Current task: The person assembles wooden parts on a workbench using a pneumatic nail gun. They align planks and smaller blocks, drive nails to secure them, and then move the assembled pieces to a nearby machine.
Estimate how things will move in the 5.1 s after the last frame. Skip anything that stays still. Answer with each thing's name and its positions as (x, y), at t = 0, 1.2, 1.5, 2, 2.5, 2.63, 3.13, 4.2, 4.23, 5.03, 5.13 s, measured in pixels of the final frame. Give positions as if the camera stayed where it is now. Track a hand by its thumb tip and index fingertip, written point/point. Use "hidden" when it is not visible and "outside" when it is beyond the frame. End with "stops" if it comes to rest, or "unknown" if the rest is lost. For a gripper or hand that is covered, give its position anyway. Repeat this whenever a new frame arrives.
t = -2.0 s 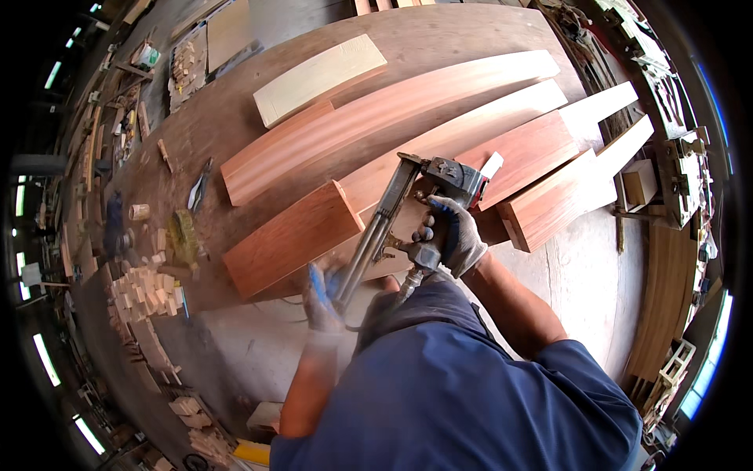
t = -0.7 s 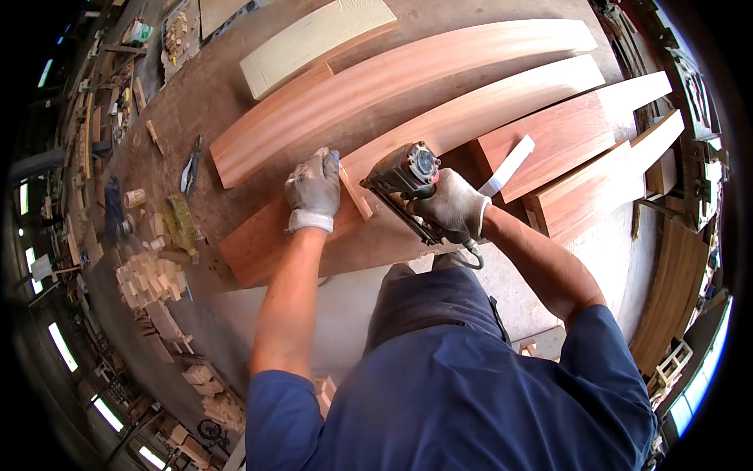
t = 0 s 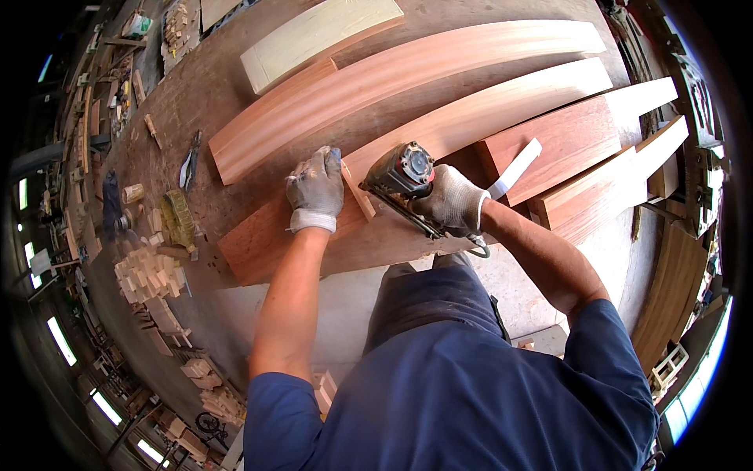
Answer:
pneumatic nail gun: (409, 184) (416, 202) (414, 201) (420, 209) (420, 209) (429, 206) (475, 194) (402, 124) (401, 127) (412, 145) (412, 145)
short plank with one cream glued face: (320, 39) (320, 39) (320, 39) (320, 39) (320, 39) (320, 39) (320, 39) (320, 39) (320, 39) (332, 40) (344, 38)
left hand: (336, 153)/(327, 150) (334, 152)/(328, 151) (334, 153)/(326, 152) (334, 152)/(325, 152) (334, 152)/(326, 150) (335, 152)/(327, 150) (350, 155)/(337, 155) (284, 165)/(269, 160) (273, 166)/(257, 160) (252, 68)/(264, 72) (258, 61)/(267, 70)
right hand: (410, 202)/(417, 199) (415, 219)/(418, 213) (415, 217)/(420, 215) (425, 231)/(424, 220) (425, 232)/(425, 220) (429, 230)/(428, 221) (474, 222)/(467, 192) (414, 122)/(410, 117) (411, 126)/(407, 120) outside/(412, 3) outside/(415, 7)

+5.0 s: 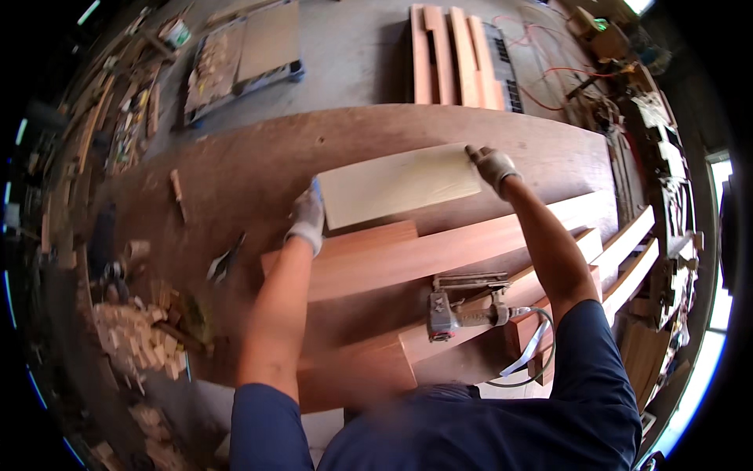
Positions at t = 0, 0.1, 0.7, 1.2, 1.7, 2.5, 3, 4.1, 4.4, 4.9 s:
pneumatic nail gun: (461, 309) (461, 309) (461, 309) (461, 309) (461, 309) (461, 309) (461, 309) (457, 302) (444, 297) (233, 277)
short plank with one cream glued face: (400, 185) (408, 183) (338, 217) (336, 256) (337, 264) (341, 256) (340, 259) (338, 269) stops
left hand: (313, 182)/(320, 188) (320, 176)/(321, 185) (246, 215)/(252, 211) (269, 288)/(261, 267) (277, 308)/(264, 276) (292, 300)/(274, 272) (289, 300)/(272, 272) (294, 290)/(294, 265) (313, 284)/(307, 259) (332, 283)/(324, 259)
right hand: (466, 148)/(472, 161) (466, 144)/(470, 162) (433, 174)/(438, 187) (429, 247)/(437, 243) (426, 282)/(425, 230) (430, 269)/(420, 231) (427, 268)/(417, 232) (477, 309)/(467, 294) (456, 325)/(458, 313) (251, 294)/(256, 278)

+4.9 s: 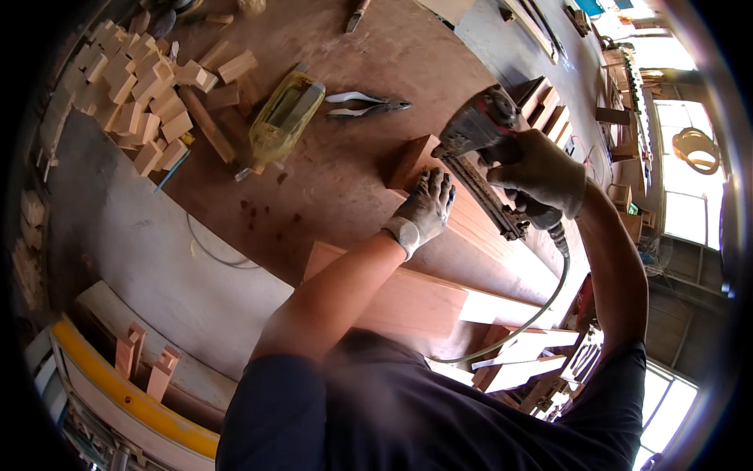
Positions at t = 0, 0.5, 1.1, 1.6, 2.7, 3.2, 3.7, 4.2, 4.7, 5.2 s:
pneumatic nail gun: (488, 147) (431, 132) (428, 129) (409, 140) (407, 141) (453, 98) (439, 105) (541, 164) (549, 292) (527, 277)
left hand: (439, 209)/(450, 186) (442, 210)/(452, 186) (442, 212)/(452, 188) (445, 212)/(452, 187) (443, 212)/(454, 187) (441, 210)/(452, 188) (441, 208)/(453, 187) (433, 197)/(447, 181) (467, 242)/(492, 220) (472, 233)/(486, 218)
right hand: (494, 175)/(488, 165) (447, 155)/(452, 154) (444, 151)/(450, 154) (433, 161)/(441, 165) (429, 161)/(438, 165) (461, 120)/(468, 125) (451, 127)/(459, 130) (536, 191)/(531, 180) (542, 300)/(538, 293) (521, 287)/(518, 287)

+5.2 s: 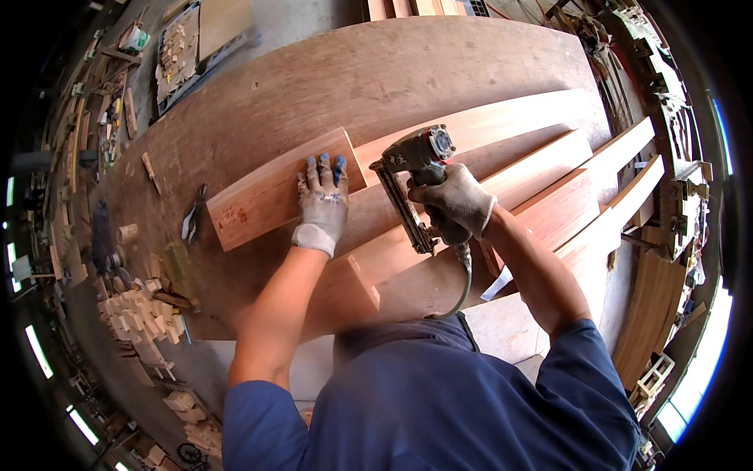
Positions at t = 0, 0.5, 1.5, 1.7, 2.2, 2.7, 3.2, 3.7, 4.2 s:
pneumatic nail gun: (420, 172) (410, 167) (406, 167) (405, 167) (405, 167) (406, 167) (409, 135) (392, 133) (387, 134)
left hand: (340, 188)/(340, 160) (343, 203)/(334, 163) (342, 190)/(341, 164) (342, 190)/(340, 164) (341, 191)/(340, 163) (343, 190)/(340, 162) (354, 204)/(339, 158) stops
right hand: (415, 195)/(417, 195) (416, 192)/(414, 193) (409, 190)/(409, 191) (409, 190)/(409, 190) (410, 190)/(410, 191) (410, 190)/(409, 191) (408, 160)/(409, 159) (394, 154)/(395, 156) (390, 155)/(393, 160)

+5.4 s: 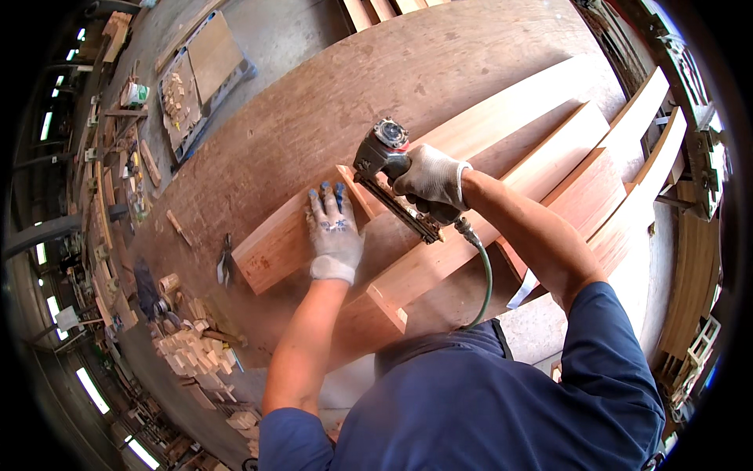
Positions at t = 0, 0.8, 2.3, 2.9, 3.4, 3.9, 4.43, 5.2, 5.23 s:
pneumatic nail gun: (388, 166) (389, 170) (399, 178) (301, 187) (204, 264) (201, 262) (203, 246) (217, 249) (217, 249)
right hand: (400, 191)/(401, 193) (399, 194)/(400, 195) (410, 200)/(412, 199) (338, 226)/(325, 218) (217, 279)/(220, 269) (215, 278)/(217, 268) (214, 260)/(217, 246) (224, 256)/(228, 245) (224, 256)/(229, 245)

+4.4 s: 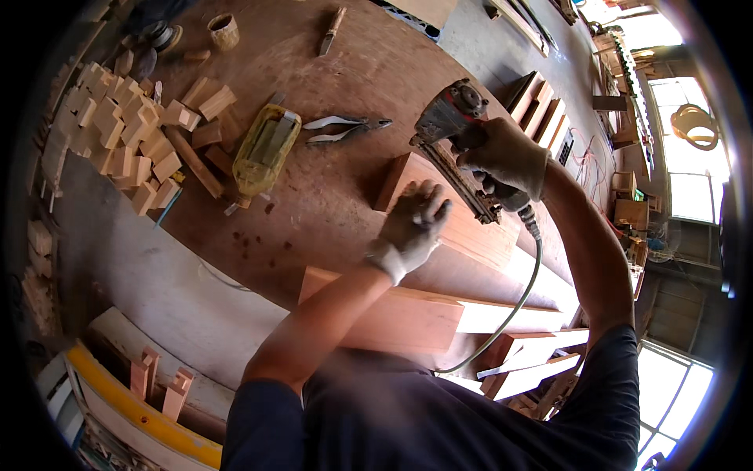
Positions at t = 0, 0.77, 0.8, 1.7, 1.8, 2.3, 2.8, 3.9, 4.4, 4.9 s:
pneumatic nail gun: (459, 134) (419, 133) (418, 132) (416, 132) (416, 130) (411, 141) (412, 141) (403, 156) (399, 167) (397, 167)
left hand: (439, 237)/(452, 204) (448, 208)/(464, 193) (448, 209)/(463, 193) (448, 210)/(465, 192) (448, 209)/(464, 192) (450, 209)/(467, 188) (450, 211)/(467, 192) (453, 195)/(463, 180) (451, 219)/(463, 197) (450, 219)/(462, 197)
right hand: (461, 162)/(458, 151) (430, 154)/(438, 153) (430, 155)/(438, 154) (430, 150)/(439, 145) (426, 151)/(436, 148) (426, 162)/(430, 158) (426, 162)/(432, 157) (423, 174)/(433, 168) (417, 186)/(422, 182) (415, 186)/(425, 177)

